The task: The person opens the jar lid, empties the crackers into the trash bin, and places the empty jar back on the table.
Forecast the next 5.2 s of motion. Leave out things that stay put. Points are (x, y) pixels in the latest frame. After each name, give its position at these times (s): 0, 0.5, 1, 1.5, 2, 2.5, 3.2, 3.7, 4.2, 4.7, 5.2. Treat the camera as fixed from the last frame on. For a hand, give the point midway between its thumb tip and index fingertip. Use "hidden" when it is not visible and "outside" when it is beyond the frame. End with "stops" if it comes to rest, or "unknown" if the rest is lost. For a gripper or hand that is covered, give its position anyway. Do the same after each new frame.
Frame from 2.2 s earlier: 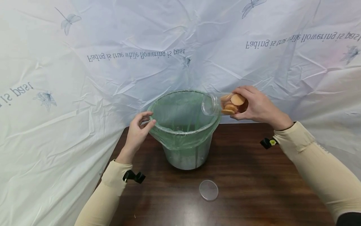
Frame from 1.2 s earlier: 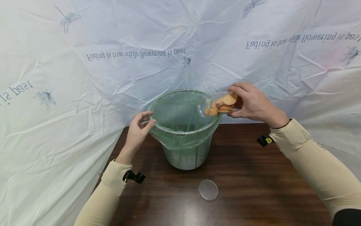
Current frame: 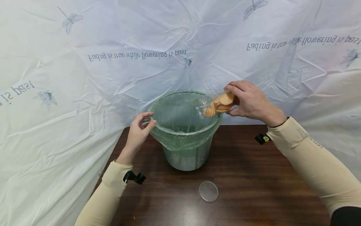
golden round crackers: (221, 105) (221, 104) (220, 104) (218, 105) (217, 106) (216, 106) (214, 107) (214, 108) (212, 108) (212, 108) (207, 109)
right hand: (229, 102) (229, 101) (229, 100) (227, 99) (227, 98) (226, 97) (224, 94) (223, 95) (221, 94) (221, 91) (223, 96)

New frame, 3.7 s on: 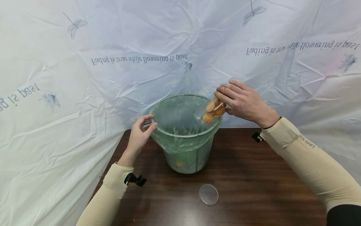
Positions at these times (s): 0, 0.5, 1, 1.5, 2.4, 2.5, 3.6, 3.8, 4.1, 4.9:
golden round crackers: (214, 110) (213, 111) (212, 111) (208, 112) (208, 110) (208, 110) (207, 107) (207, 107) (208, 106) (211, 107)

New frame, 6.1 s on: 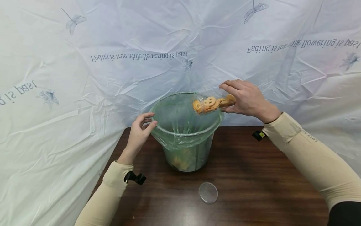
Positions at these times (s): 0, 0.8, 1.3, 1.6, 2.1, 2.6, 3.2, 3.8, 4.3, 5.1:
golden round crackers: (212, 104) (211, 104) (210, 104) (210, 104) (210, 104) (210, 105) (209, 104) (207, 108) (206, 111) (201, 112)
right hand: (225, 99) (224, 97) (224, 97) (224, 97) (223, 97) (223, 96) (223, 95) (220, 94) (218, 94) (221, 93)

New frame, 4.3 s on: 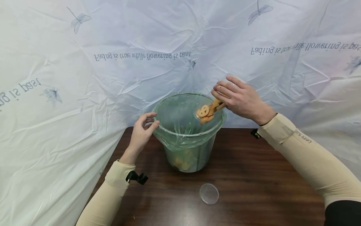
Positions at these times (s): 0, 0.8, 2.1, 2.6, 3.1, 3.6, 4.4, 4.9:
right hand: (221, 94) (224, 94) (223, 92) (222, 93) (221, 93) (220, 92) (217, 87) (219, 87)

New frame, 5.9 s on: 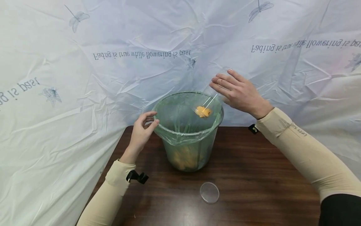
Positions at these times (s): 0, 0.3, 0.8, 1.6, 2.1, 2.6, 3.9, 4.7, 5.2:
golden round crackers: (203, 112) (199, 110) (199, 103) (207, 103) (208, 103) (210, 103) (205, 110) (185, 158) (185, 158)

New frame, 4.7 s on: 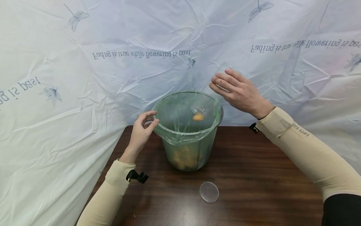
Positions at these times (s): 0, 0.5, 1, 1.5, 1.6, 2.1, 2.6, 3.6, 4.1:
clear plastic jar: (213, 95) (214, 93) (216, 92) (219, 92) (220, 92) (221, 91) (224, 91) (232, 90) (236, 89)
right hand: (218, 84) (220, 86) (223, 86) (227, 87) (227, 86) (230, 87) (234, 88) (241, 90) (245, 90)

